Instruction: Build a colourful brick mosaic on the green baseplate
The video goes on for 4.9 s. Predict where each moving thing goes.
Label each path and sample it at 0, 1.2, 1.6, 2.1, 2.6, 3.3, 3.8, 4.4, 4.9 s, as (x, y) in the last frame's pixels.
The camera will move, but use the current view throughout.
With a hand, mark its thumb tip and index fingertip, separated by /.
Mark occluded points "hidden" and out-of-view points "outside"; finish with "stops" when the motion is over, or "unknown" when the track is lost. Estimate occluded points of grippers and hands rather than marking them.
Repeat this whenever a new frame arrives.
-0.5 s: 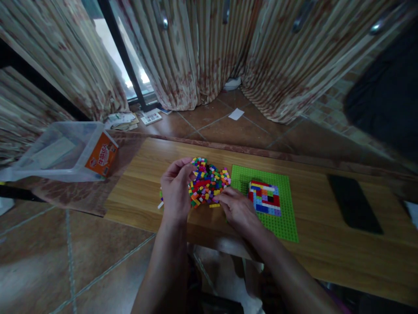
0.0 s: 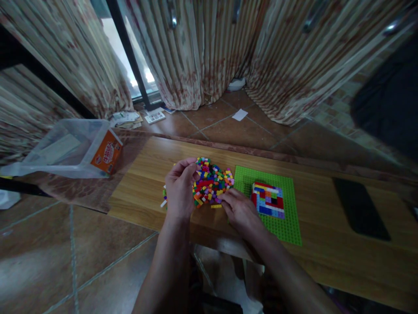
small purple brick: (218, 200) (235, 190) (243, 185) (250, 184) (258, 187) (285, 187) (280, 187) (279, 187) hidden
small magenta brick: hidden hidden hidden (248, 184) (255, 186) (255, 184) (253, 184) (255, 187) (265, 188)
left hand: (198, 166)/(197, 162) (235, 187)/(236, 191) (244, 186)/(248, 184) (253, 189)/(250, 184) (258, 190)/(257, 187) (259, 188)/(255, 185) (256, 188)/(254, 185) (258, 190)/(258, 186) (266, 193)/(264, 186)
right hand: (223, 201)/(216, 204) (235, 193)/(234, 188) (243, 191)/(242, 184) (251, 189)/(246, 184) (261, 189)/(254, 188) (288, 188)/(280, 186) (284, 188)/(277, 187) (283, 190)/(276, 187) (278, 188)/(271, 185)

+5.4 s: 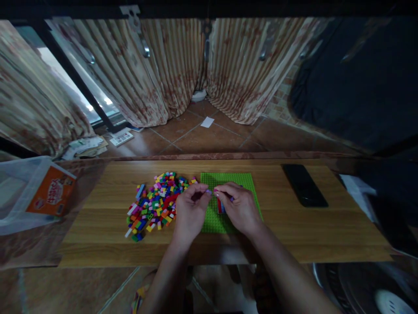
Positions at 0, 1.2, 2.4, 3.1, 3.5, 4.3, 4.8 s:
small magenta brick: (216, 192) (236, 187) (238, 187) hidden hidden hidden hidden
long yellow brick: hidden hidden hidden hidden (177, 225) (175, 226) (225, 189)
left hand: (210, 193)/(208, 188) (210, 196)/(212, 193) (209, 196)/(212, 193) (201, 188)/(203, 187) (147, 185)/(149, 179) (115, 189)/(117, 189) (133, 186)/(132, 185)
right hand: (216, 192)/(211, 195) (237, 188)/(234, 189) (238, 190)/(238, 183) (267, 169)/(266, 171) (231, 179)/(230, 182) (182, 226)/(182, 229) (231, 191)/(229, 193)

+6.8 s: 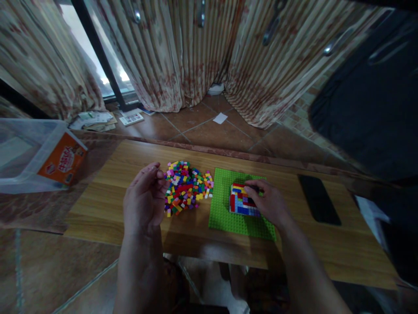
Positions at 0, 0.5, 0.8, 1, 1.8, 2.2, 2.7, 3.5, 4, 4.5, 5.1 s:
long yellow brick: (244, 191) hidden hidden hidden (254, 193) (253, 192) (252, 193) stops
small red brick: hidden hidden hidden hidden hidden hidden hidden hidden hidden (194, 188) (262, 174)
left hand: (158, 169)/(158, 167) (157, 169)/(158, 167) (159, 168)/(158, 166) (159, 168)/(158, 166) (160, 170)/(160, 165) (160, 169)/(160, 167) (162, 168)/(161, 165) (154, 168)/(155, 166) (152, 174)/(150, 168) (146, 172)/(145, 167) (151, 172)/(149, 166)
right hand: (247, 187)/(244, 186) (248, 194)/(249, 193) (249, 193)/(249, 196) (256, 194)/(255, 196) (257, 191)/(257, 187) (256, 189)/(250, 188) (254, 188)/(250, 189) (260, 177)/(252, 181) (206, 197)/(200, 196) (196, 188)/(194, 190) (258, 174)/(257, 172)

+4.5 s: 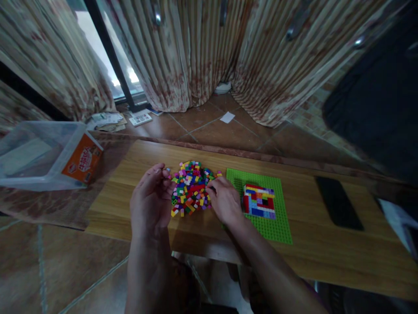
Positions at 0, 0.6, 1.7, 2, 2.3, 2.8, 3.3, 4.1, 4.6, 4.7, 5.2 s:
small red brick: (206, 188) (279, 174) (268, 190) (259, 194) (259, 195) (261, 191) hidden hidden hidden hidden hidden
small violet brick: hidden hidden hidden hidden hidden hidden hidden (209, 206) (209, 206) (208, 206) (259, 192)
right hand: (209, 188)/(206, 190) (275, 175)/(274, 172) (271, 191)/(267, 191) (265, 194)/(259, 196) (264, 193)/(259, 197) (263, 188)/(261, 186) (259, 190)/(258, 189) (245, 189)/(240, 190) (209, 208)/(206, 210) (210, 207)/(207, 210) (260, 190)/(256, 193)

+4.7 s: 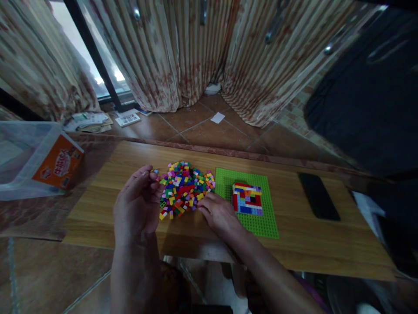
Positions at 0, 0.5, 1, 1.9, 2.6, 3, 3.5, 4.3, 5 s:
small violet brick: (197, 207) (246, 190) (248, 193) (248, 192) hidden hidden hidden hidden hidden
small white brick: (208, 194) (208, 194) (208, 194) (208, 194) (208, 194) (207, 195) (252, 184) (243, 191) (244, 189)
left hand: (151, 172)/(149, 170) (151, 174)/(150, 169) (155, 174)/(153, 169) (153, 173)/(151, 169) (155, 174)/(155, 169) (154, 174)/(154, 169) (156, 173)/(155, 169) stops
right hand: (199, 208)/(197, 211) (247, 189)/(243, 191) (248, 190)/(245, 194) (248, 189)/(251, 191) (212, 197)/(209, 198) (212, 196)/(207, 198) (252, 184)/(247, 186) (247, 192)/(238, 179) (247, 191)/(239, 181)

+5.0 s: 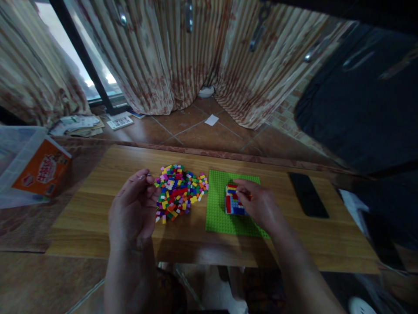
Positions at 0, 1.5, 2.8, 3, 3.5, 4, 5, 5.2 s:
small yellow brick: hidden hidden hidden hidden (190, 202) (210, 196) (253, 183) (256, 189)
small pink brick: hidden hidden hidden hidden (187, 200) (199, 195) (195, 187) (194, 185)
left hand: (149, 178)/(147, 173) (148, 178)/(147, 173) (143, 179)/(144, 175) (139, 179)/(139, 176) (130, 180)/(130, 177) (201, 199)/(201, 202) (199, 190)/(197, 193) (198, 191)/(197, 190)
right hand: (240, 193)/(232, 183) (239, 189)/(236, 185) (184, 218)/(180, 210) (183, 215)/(178, 204) (191, 205)/(188, 202) (199, 201)/(196, 198) (252, 185)/(251, 183) (258, 191)/(257, 190)

